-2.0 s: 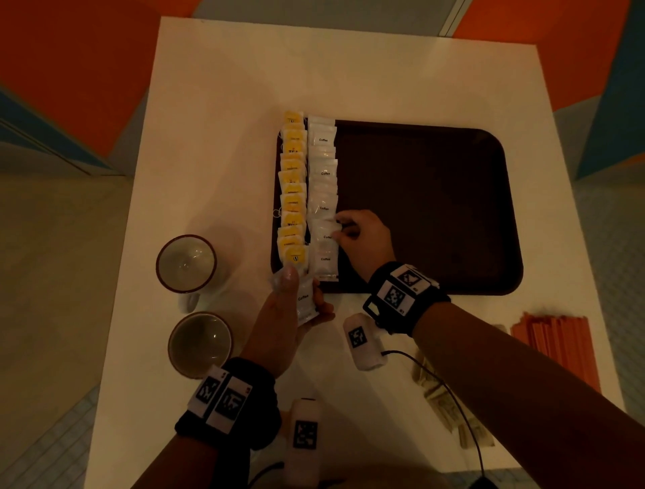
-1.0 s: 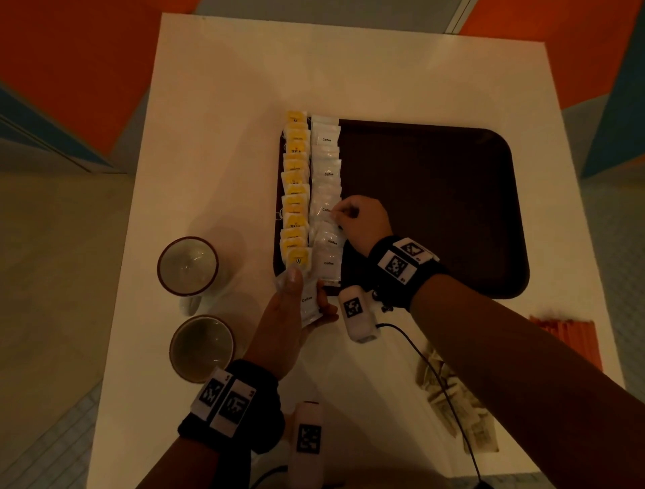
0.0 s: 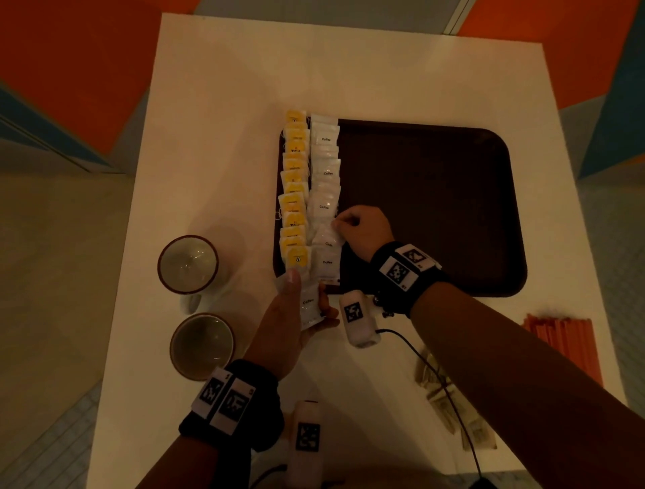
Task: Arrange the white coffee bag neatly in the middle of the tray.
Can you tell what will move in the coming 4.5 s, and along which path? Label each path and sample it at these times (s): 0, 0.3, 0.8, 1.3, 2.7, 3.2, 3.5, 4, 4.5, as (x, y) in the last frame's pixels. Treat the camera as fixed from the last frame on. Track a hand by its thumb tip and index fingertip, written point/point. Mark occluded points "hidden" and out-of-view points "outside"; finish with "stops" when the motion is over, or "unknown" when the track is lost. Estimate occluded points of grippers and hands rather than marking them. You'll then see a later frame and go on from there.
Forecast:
small stack of white coffee bags: (307, 301) (308, 302) (308, 301) (309, 302) (307, 304) (321, 300) hidden hidden hidden
left hand: (294, 272)/(326, 277) (295, 272)/(325, 279) (296, 272)/(323, 278) (299, 273)/(326, 282) (278, 274)/(331, 294) (292, 265)/(339, 275) unknown
right hand: (333, 220)/(333, 222) (341, 209)/(339, 212) (345, 232)/(342, 233) (329, 241)/(336, 241) (327, 244)/(344, 237) (323, 301)/(319, 268) unknown

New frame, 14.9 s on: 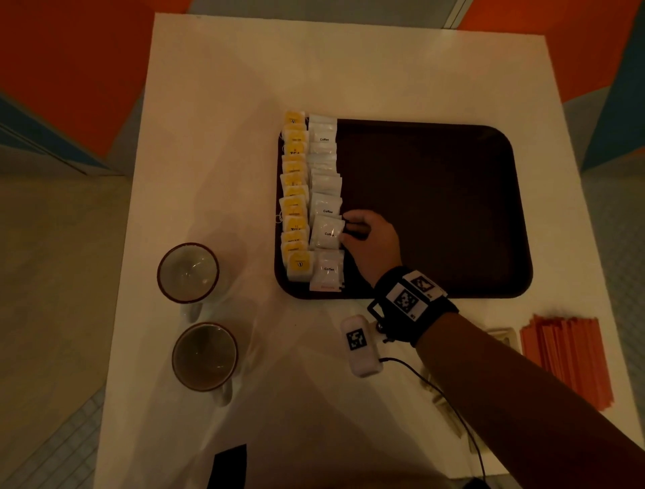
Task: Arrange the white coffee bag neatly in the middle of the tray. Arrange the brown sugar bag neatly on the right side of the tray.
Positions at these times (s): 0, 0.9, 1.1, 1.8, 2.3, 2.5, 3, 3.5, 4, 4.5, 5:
bunch of brown sugar packets: (501, 340) (501, 340) (501, 340) (501, 340) (501, 340) (501, 340) (501, 340) (480, 350) (455, 363) (444, 349) (457, 366)

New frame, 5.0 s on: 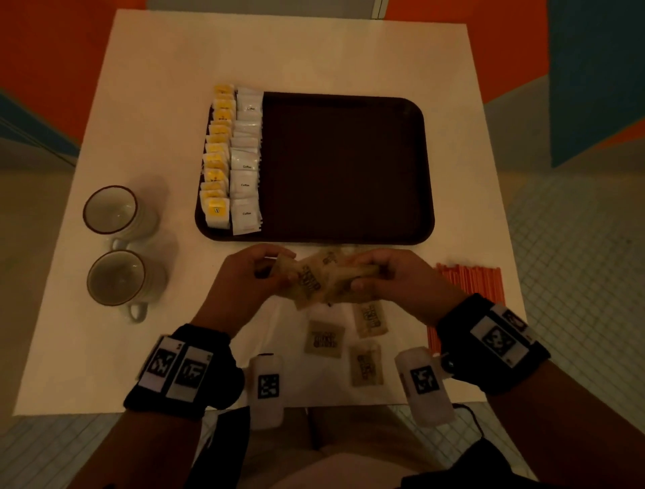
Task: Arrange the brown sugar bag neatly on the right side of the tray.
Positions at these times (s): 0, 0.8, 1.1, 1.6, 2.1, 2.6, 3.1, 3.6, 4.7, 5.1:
bunch of brown sugar packets: (322, 278) (343, 256) (324, 267) (358, 241) (316, 279) (317, 270) (297, 274) (298, 280) (307, 305) (247, 224)
brown sugar packet: (324, 339) (324, 339) (324, 339) (324, 339) (324, 339) (324, 339) (324, 339) (324, 339) (325, 311) (291, 217)
brown sugar packet: (366, 364) (366, 364) (366, 364) (366, 364) (366, 364) (366, 364) (366, 364) (366, 364) (354, 346) (369, 242)
left hand: (295, 274)/(296, 257) (309, 253)/(323, 239) (310, 239)/(310, 217) (288, 240)/(306, 234) (290, 234)/(324, 234) (286, 243)/(304, 231) (263, 223)/(328, 233) (286, 234)/(333, 236) (321, 312)/(322, 307) (282, 218)/(281, 209)
right hand: (351, 284)/(345, 272) (364, 269)/(356, 247) (336, 280)/(331, 262) (374, 264)/(371, 238) (331, 292)/(319, 277) (332, 268)/(331, 255) (310, 263)/(297, 240) (299, 291)/(285, 239) (354, 349)/(346, 342) (371, 237)/(366, 232)

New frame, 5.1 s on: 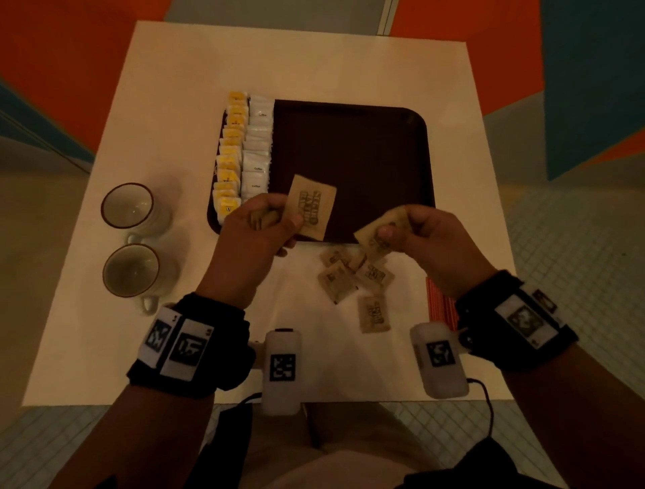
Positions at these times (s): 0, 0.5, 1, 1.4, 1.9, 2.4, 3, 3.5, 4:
bunch of brown sugar packets: (264, 217) (255, 202) (286, 246) (307, 246) (289, 226) (323, 241) (305, 246) (324, 266) (325, 280)
brown sugar packet: (309, 208) (305, 180) (312, 187) (328, 215) (323, 191) hidden hidden hidden hidden
brown sugar packet: (381, 233) (354, 194) (343, 207) (334, 222) (325, 202) hidden hidden hidden hidden
left hand: (296, 212)/(296, 203) (290, 194)/(289, 185) (299, 198)/(317, 212) (319, 218)/(329, 195) (253, 186)/(303, 182) (319, 193)/(345, 189) (332, 253)/(328, 212) (333, 277)/(334, 249) (325, 281)/(331, 277)
right hand: (381, 232)/(375, 227) (360, 187)/(351, 177) (345, 201)/(337, 192) (321, 215)/(316, 209) (341, 191)/(335, 165) (309, 260)/(291, 199) (327, 262)/(311, 217) (357, 280)/(372, 260) (378, 324)/(369, 295)

